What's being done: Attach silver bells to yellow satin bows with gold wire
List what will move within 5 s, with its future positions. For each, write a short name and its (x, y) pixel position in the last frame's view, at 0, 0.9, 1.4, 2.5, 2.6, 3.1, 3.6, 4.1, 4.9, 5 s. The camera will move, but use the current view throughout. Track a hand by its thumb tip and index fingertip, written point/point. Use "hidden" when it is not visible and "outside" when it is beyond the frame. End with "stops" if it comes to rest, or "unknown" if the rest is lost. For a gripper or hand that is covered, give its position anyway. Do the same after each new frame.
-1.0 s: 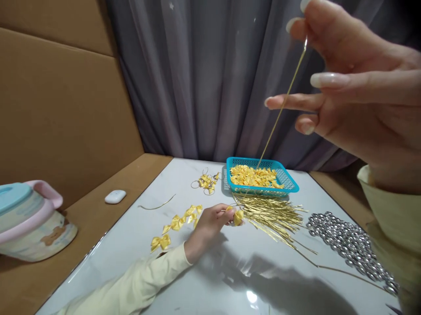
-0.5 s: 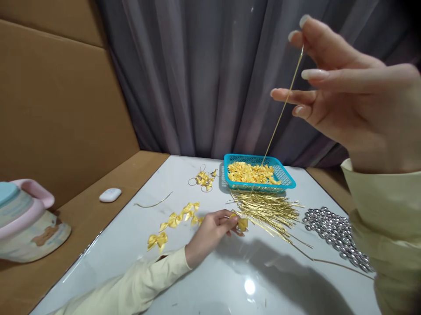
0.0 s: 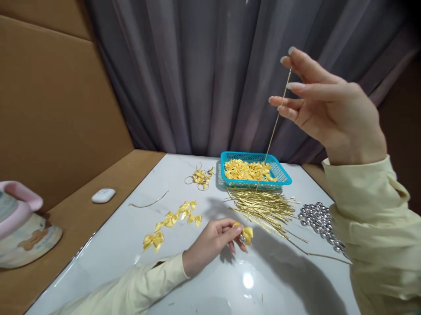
yellow satin bow: (246, 233) (252, 241) (255, 249) (252, 253) (252, 254) (251, 245) (268, 224) (274, 221) (269, 225) (269, 226)
silver bell: (242, 238) (247, 246) (251, 252) hidden hidden hidden hidden hidden (264, 225) (263, 227)
needle with gold wire thread: (278, 114) (273, 168) (279, 177) (286, 174) (287, 175) (298, 181) (281, 225) (284, 222) (368, 196) (371, 195)
left hand: (244, 226)/(248, 238) (251, 233)/(254, 246) (255, 239)/(254, 255) (255, 251)/(253, 254) (254, 251)/(253, 254) (254, 243)/(250, 248) (276, 226)/(271, 230) (277, 214)/(276, 225) (272, 216)/(266, 228) (271, 218)/(266, 230)
right hand: (290, 94)/(292, 54) (281, 142)/(284, 126) (288, 152)/(291, 140) (298, 149)/(303, 135) (299, 150)/(304, 137) (314, 154)/(314, 144) (275, 231)/(272, 237) (278, 224)/(280, 234) (392, 170)/(390, 161) (394, 170)/(393, 162)

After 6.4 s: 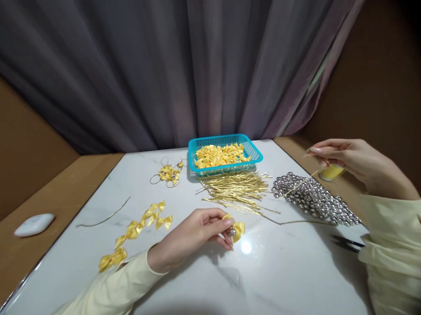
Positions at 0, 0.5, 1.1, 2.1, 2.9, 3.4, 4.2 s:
yellow satin bow: (236, 228) (239, 231) (241, 235) (242, 238) stops
silver bell: (232, 231) (236, 235) (238, 240) (236, 242) (233, 246) (232, 244) (231, 243)
needle with gold wire thread: (309, 177) (311, 174) (312, 177) (298, 199) (248, 223) stops
left hand: (234, 218)/(235, 234) (236, 224)/(236, 237) (239, 232)/(238, 241) (240, 229)/(241, 243) (241, 228)/(242, 246) (239, 225)/(238, 245) (240, 226)/(238, 244)
right hand: (313, 153)/(310, 153) (319, 147)/(317, 149) (318, 148)/(317, 150) (291, 174)/(290, 178) (244, 218)/(248, 224) (244, 216)/(248, 220) (242, 215)/(247, 220)

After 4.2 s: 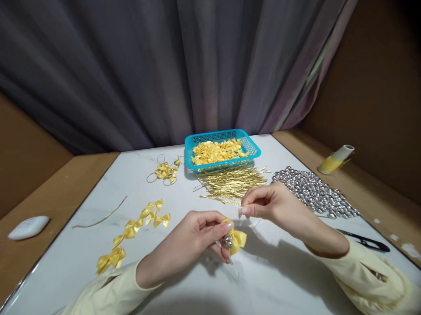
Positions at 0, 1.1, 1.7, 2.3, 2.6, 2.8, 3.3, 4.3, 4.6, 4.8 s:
yellow satin bow: (237, 238) (236, 247) (235, 258) (235, 263) (235, 258) (234, 259) (232, 260) (236, 280) (235, 285) (235, 286)
silver bell: (227, 242) (225, 252) (224, 265) hidden hidden hidden (220, 272) (221, 290) (221, 296) (221, 289)
needle with gold wire thread: (243, 217) (242, 222) (242, 232) (240, 238) (239, 236) (240, 236) (239, 233) (243, 250) (242, 256) (242, 257)
left hand: (235, 224)/(235, 242) (236, 228)/(232, 250) (236, 238)/(229, 262) (239, 243)/(233, 264) (236, 240)/(232, 261) (235, 240)/(230, 265) (233, 240)/(227, 265) (236, 254)/(228, 282) (234, 260)/(230, 287) (234, 259)/(231, 285)
right hand: (238, 213)/(243, 217) (236, 218)/(241, 222) (233, 226)/(240, 235) (234, 230)/(240, 243) (237, 228)/(240, 240) (242, 227)/(240, 241) (240, 225)/(249, 235) (241, 241)/(258, 256) (242, 247)/(259, 268) (244, 247)/(261, 271)

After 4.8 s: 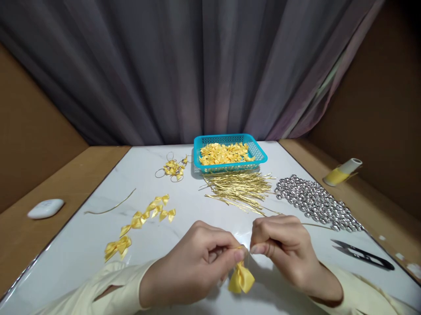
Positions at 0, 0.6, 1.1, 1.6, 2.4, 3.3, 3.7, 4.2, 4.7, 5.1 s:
yellow satin bow: (241, 277) (240, 274) (237, 229) (253, 203) (261, 205) (254, 199) (243, 203) (249, 241) stops
silver bell: (228, 277) (229, 259) (230, 245) (269, 236) (249, 219) hidden hidden (236, 245) (236, 241) (239, 243)
needle with gold wire thread: (249, 250) (250, 250) (264, 211) hidden (333, 90) hidden (376, 134) (334, 161) (334, 176) (331, 200)
left hand: (240, 252)/(236, 276) (242, 251)/(238, 274) (234, 213)/(231, 233) (249, 194)/(253, 201) (258, 193)/(257, 203) (251, 188)/(249, 200) (245, 194)/(242, 205) (252, 225)/(244, 243) (246, 226)/(242, 243) (248, 227)/(245, 246)
right hand: (251, 241)/(266, 264) (253, 239)/(265, 263) (269, 207)/(274, 222) unknown

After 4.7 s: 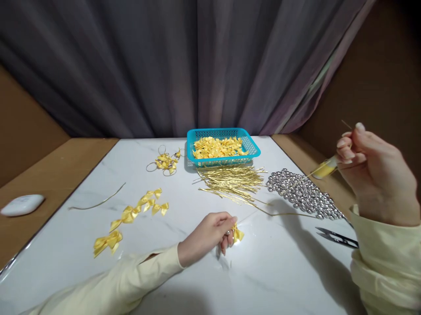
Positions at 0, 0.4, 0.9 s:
needle with gold wire thread: (320, 169) (317, 192) (316, 194)
right hand: (351, 133)/(349, 138) (355, 156)/(355, 163) (344, 163)/(344, 168)

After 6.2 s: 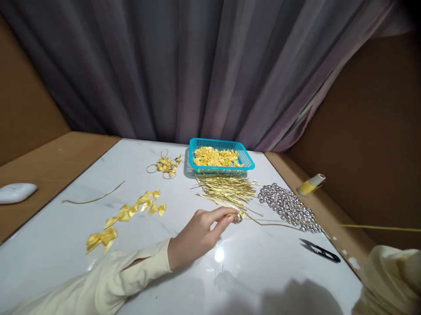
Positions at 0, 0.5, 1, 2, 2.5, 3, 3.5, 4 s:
yellow satin bow: (239, 215) (240, 222) (246, 237) (242, 235) (241, 228) (242, 226) stops
silver bell: (236, 219) (237, 228) (241, 243) hidden hidden hidden hidden hidden
needle with gold wire thread: hidden hidden (325, 152) (333, 171) (308, 187) (282, 205) (254, 223) (253, 223)
left hand: (231, 219)/(239, 215) (237, 218)/(244, 224) (244, 230)/(252, 241) (247, 242)/(250, 245) (246, 235)/(248, 236) (246, 230)/(247, 231) stops

